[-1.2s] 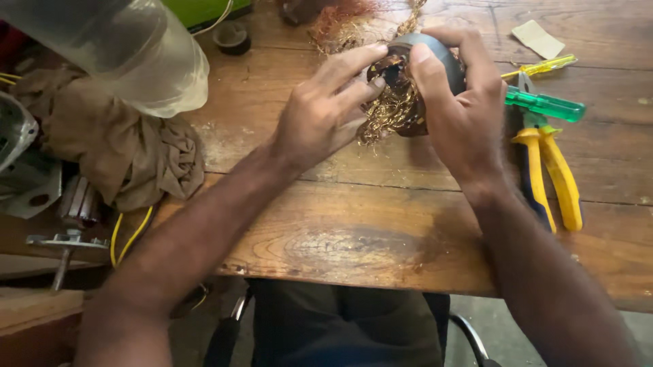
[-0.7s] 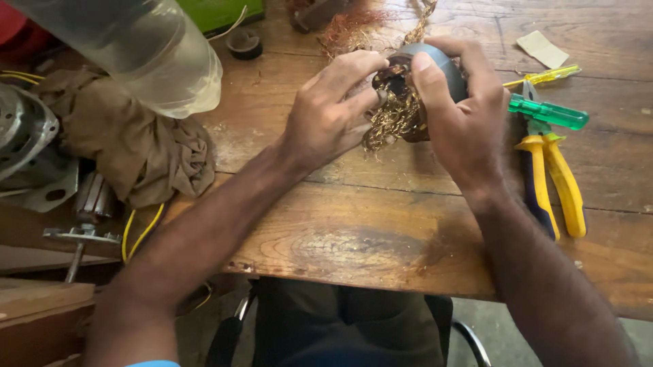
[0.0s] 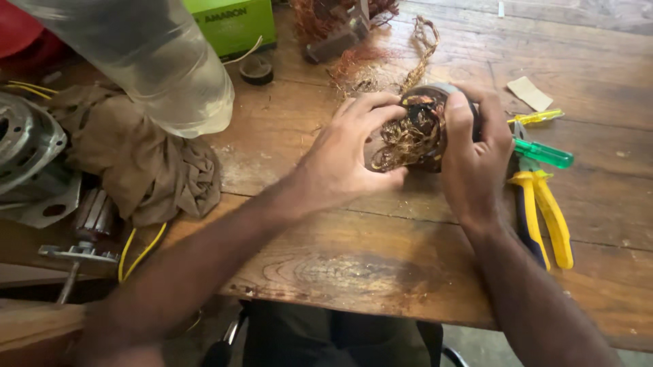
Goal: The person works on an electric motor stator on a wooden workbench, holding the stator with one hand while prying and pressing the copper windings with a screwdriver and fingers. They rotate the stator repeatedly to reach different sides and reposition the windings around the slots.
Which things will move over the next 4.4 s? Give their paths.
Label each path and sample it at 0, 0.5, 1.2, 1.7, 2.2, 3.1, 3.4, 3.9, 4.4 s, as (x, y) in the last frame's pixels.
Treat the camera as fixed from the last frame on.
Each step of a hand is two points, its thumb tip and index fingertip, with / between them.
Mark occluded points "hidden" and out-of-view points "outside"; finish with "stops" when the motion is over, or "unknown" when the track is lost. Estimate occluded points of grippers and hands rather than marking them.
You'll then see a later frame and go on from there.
left hand: (401, 173)/(401, 110) (404, 152)/(396, 118) (405, 151)/(395, 115) (410, 168)/(392, 116) (410, 159)/(398, 117) (419, 176)/(390, 100) (422, 183)/(389, 98) (417, 183)/(388, 101) (418, 189)/(390, 103)
right hand: (458, 97)/(451, 89) (448, 104)/(447, 91) (444, 111)/(445, 94) (436, 112)/(445, 94) (431, 114)/(451, 93) (439, 126)/(440, 104) (434, 130)/(434, 109) (436, 123)/(437, 111) (443, 115)/(439, 118)

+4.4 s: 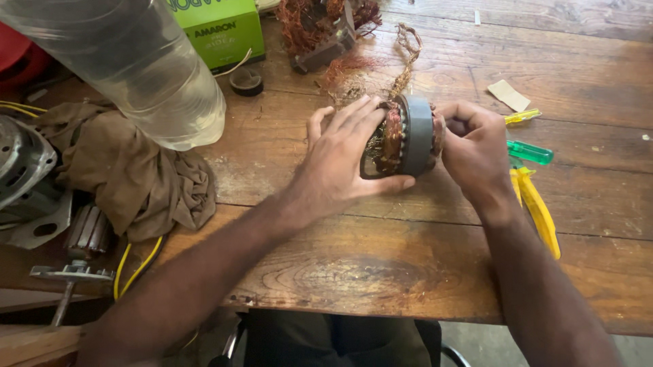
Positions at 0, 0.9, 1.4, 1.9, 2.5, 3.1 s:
grey motor stator with copper windings: (408, 136) (408, 139) (405, 139) (405, 141) (403, 139) (392, 130)
left hand: (410, 191)/(378, 110) (402, 193)/(383, 111) (398, 191)/(385, 113) (399, 192)/(381, 115) (397, 192)/(380, 107) (389, 160)/(379, 84)
right hand: (429, 119)/(425, 122) (426, 121)/(428, 101) (425, 126)/(428, 102) (420, 126)/(428, 105) (423, 124)/(433, 122) (427, 151)/(434, 155)

